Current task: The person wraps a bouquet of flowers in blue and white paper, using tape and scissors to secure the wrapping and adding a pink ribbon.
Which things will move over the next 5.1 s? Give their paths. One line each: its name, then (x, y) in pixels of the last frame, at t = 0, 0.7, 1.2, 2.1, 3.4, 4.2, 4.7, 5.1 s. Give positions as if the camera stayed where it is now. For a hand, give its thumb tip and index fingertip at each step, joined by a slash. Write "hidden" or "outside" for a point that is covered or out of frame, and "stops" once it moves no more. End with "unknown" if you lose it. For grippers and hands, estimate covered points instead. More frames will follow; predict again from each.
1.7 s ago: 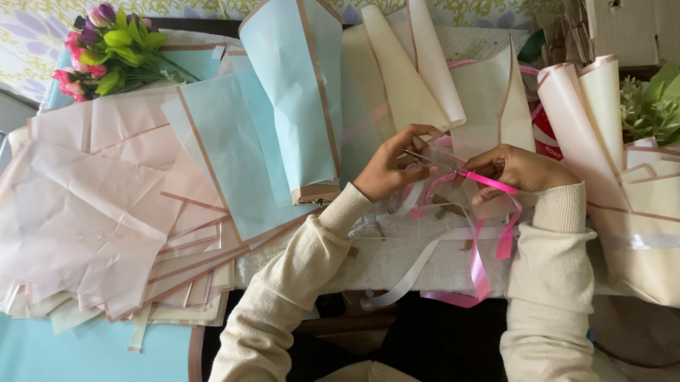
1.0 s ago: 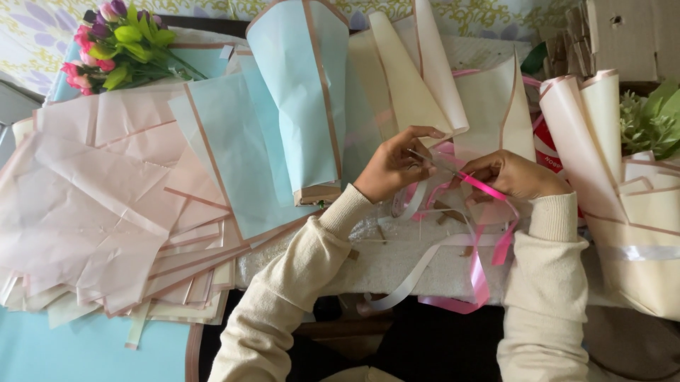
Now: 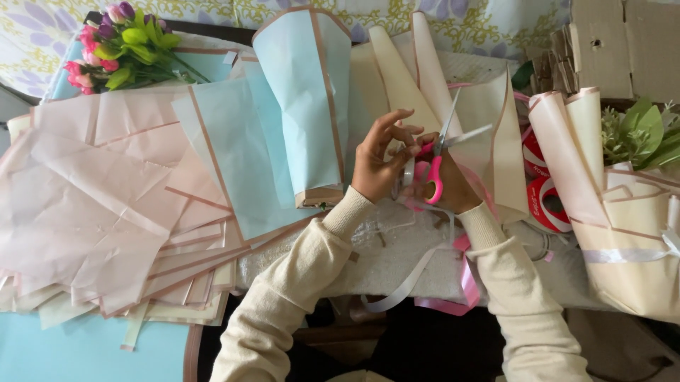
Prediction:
blue-wrapped flower bouquet: (308, 106) (308, 106) (308, 106) (308, 106) (308, 106) (318, 94) (323, 70) (336, 65)
pink-handled scissors: (438, 154) (471, 153) (460, 183) (460, 180) (435, 157) stops
clear tape roll: (406, 178) (407, 175) (410, 196) (411, 175) stops
left hand: (421, 145)/(409, 106) (427, 177)/(406, 92) (433, 190)/(427, 109) (438, 164)/(438, 101) (347, 151)/(347, 99) (287, 108)/(252, 74) (294, 96)/(275, 66) (322, 93)/(271, 64)
right hand: (407, 193)/(417, 142) (460, 181)/(443, 157) (461, 213)/(447, 184) (467, 195)/(479, 195) (364, 119)/(369, 121) (338, 110)/(381, 88) (315, 118)/(373, 68) (310, 123)/(373, 64)

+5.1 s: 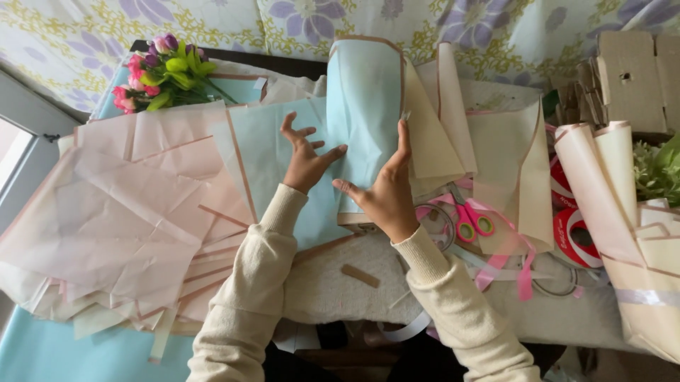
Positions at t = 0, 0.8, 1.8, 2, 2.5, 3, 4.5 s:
blue-wrapped flower bouquet: (365, 125) (343, 100) (346, 93) (347, 97) (344, 116) (345, 116) (349, 103)
left hand: (346, 143)/(292, 111) (351, 162)/(288, 96) (356, 159)/(292, 96) (356, 161)/(294, 95) (351, 157)/(295, 103) (357, 161)/(301, 105) (360, 158)/(305, 102)
right hand: (333, 182)/(406, 122) (354, 178)/(421, 155) (348, 178)/(434, 126) (342, 178)/(437, 125) (410, 157)/(428, 136) (370, 166)/(375, 165) (370, 164)/(376, 164)

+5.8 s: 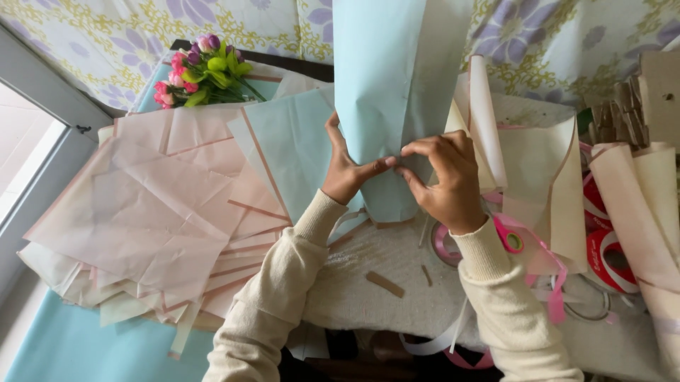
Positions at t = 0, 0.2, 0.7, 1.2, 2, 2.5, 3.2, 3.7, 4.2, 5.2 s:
blue-wrapped flower bouquet: (396, 90) (392, 95) (400, 100) (392, 99) (378, 116) (356, 134) (398, 105) (378, 109) (364, 118) (405, 106)
left hand: (392, 163)/(343, 111) (391, 162)/(343, 112) (396, 169)/(346, 112) (390, 160)/(344, 111) (341, 150)/(317, 120) (298, 137)/(334, 127) (365, 169)/(334, 125) (378, 180)/(326, 121) (336, 158)/(316, 117) (333, 99)/(282, 86)
right hand: (399, 168)/(402, 155) (395, 168)/(405, 146) (404, 145)/(439, 128) (395, 173)/(416, 157) (379, 192)/(414, 137) (369, 209)/(397, 152) (378, 187)/(444, 157) (405, 186)/(442, 152) (401, 207)/(408, 174) (383, 194)/(434, 161)

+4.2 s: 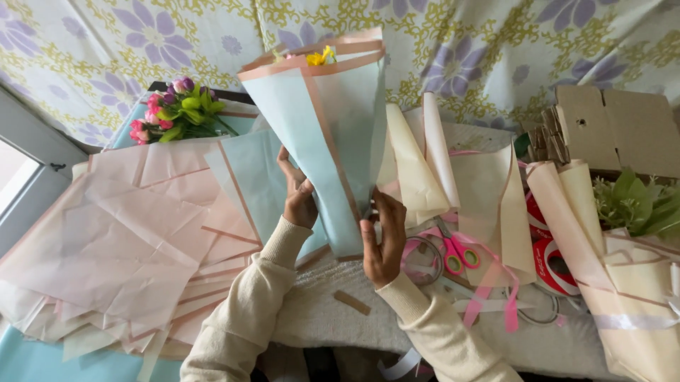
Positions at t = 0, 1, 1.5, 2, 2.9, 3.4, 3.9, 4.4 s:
blue-wrapped flower bouquet: (329, 143) (367, 131) (358, 137) (348, 134) (349, 134) (355, 132) (380, 129) (373, 131)
left hand: (305, 180)/(287, 144) (301, 127)/(253, 117) unknown
right hand: (366, 222)/(371, 192) (351, 212)/(397, 180) (341, 209)/(397, 167) (353, 216)/(396, 166) (347, 204)/(385, 163) (343, 215)/(364, 176) (357, 208)/(374, 179) (380, 189)/(427, 164)

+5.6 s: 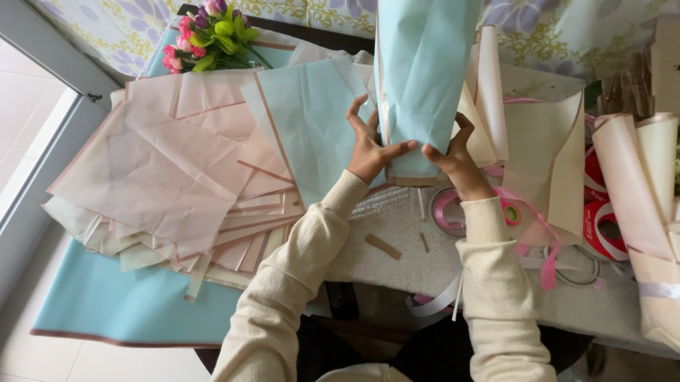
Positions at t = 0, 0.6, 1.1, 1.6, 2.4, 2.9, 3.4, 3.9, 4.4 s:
blue-wrapped flower bouquet: (421, 69) (437, 57) (418, 78) (425, 77) (426, 80) (429, 75) (428, 73) (440, 72) (433, 61)
left hand: (413, 145)/(364, 94) (415, 144)/(371, 96) (417, 144)/(376, 93) (421, 148)/(382, 96) (424, 152)/(386, 98) (424, 153)/(387, 99) (424, 153)/(387, 99) (423, 156)/(388, 104) (420, 155)/(379, 101)
right hand: (424, 144)/(456, 110) (374, 81)/(383, 86) (390, 60)/(401, 61) (445, 79)/(450, 74) (443, 77)/(444, 69) (439, 82)/(447, 71) (427, 96)/(442, 67) (443, 63)/(483, 25) (434, 146)/(447, 125)

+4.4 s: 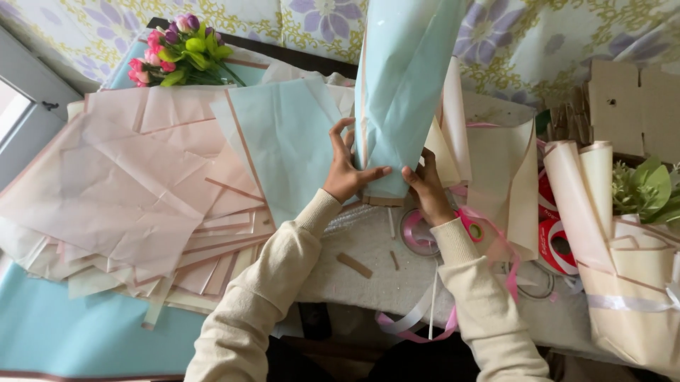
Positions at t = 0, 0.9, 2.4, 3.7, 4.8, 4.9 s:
blue-wrapped flower bouquet: (402, 85) (385, 110) (379, 114) stops
pink-handled scissors: (467, 223) (467, 223) (547, 210) (464, 159) (461, 182) (457, 183)
clear tape roll: (424, 230) (424, 230) (424, 198) (421, 189) (415, 200) (414, 202)
left hand: (391, 173)/(352, 119) (363, 165)/(343, 133) (440, 205)/(440, 178) (430, 189)/(436, 160) (420, 189)/(435, 183) (420, 192)/(435, 188)
right hand: (404, 164)/(416, 144) (445, 177)/(449, 173) (542, 203)/(546, 190) (436, 182)/(449, 159) (408, 196)/(454, 169) (410, 197)/(454, 169)

